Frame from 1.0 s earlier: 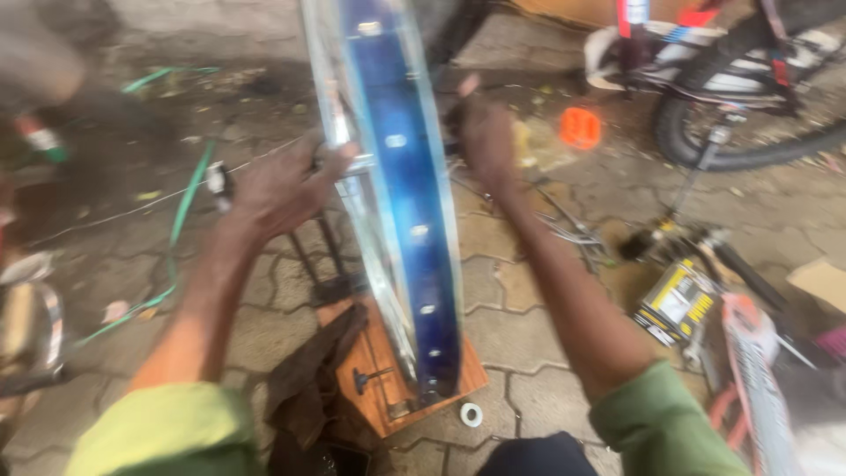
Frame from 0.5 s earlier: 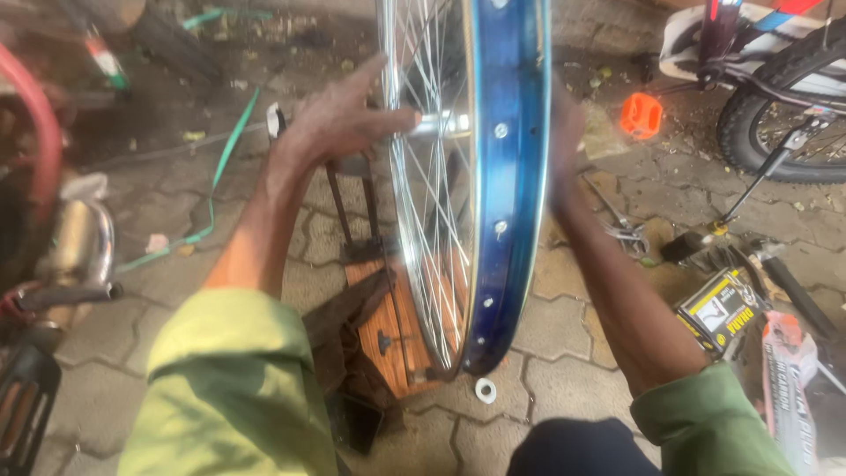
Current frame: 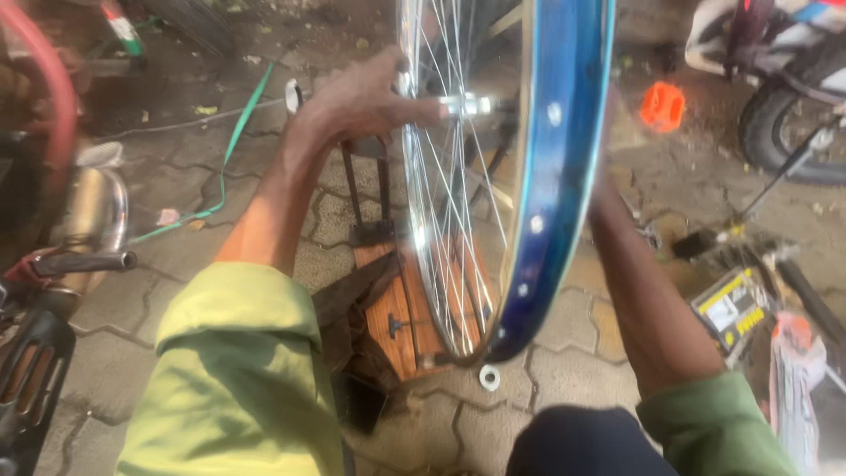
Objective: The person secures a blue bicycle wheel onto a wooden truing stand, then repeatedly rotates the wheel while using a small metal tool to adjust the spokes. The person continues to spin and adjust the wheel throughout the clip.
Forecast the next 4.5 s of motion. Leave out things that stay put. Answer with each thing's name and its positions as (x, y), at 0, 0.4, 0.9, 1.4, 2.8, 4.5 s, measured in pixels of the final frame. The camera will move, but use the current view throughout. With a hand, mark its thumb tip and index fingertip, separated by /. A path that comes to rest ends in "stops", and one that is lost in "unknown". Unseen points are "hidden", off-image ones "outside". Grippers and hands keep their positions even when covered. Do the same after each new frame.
blue spoked bicycle wheel: (489, 108) (486, 116) (448, 135) (468, 109) (470, 110) hidden
left hand: (443, 114)/(391, 46) (439, 129)/(399, 64) (428, 138)/(384, 71) (427, 144)/(398, 67) (439, 155)/(409, 66) (336, 51)/(308, 15)
right hand: (528, 69)/(530, 66) (527, 81)/(551, 48) (560, 43)/(561, 13) outside (544, 136)/(637, 71) unknown

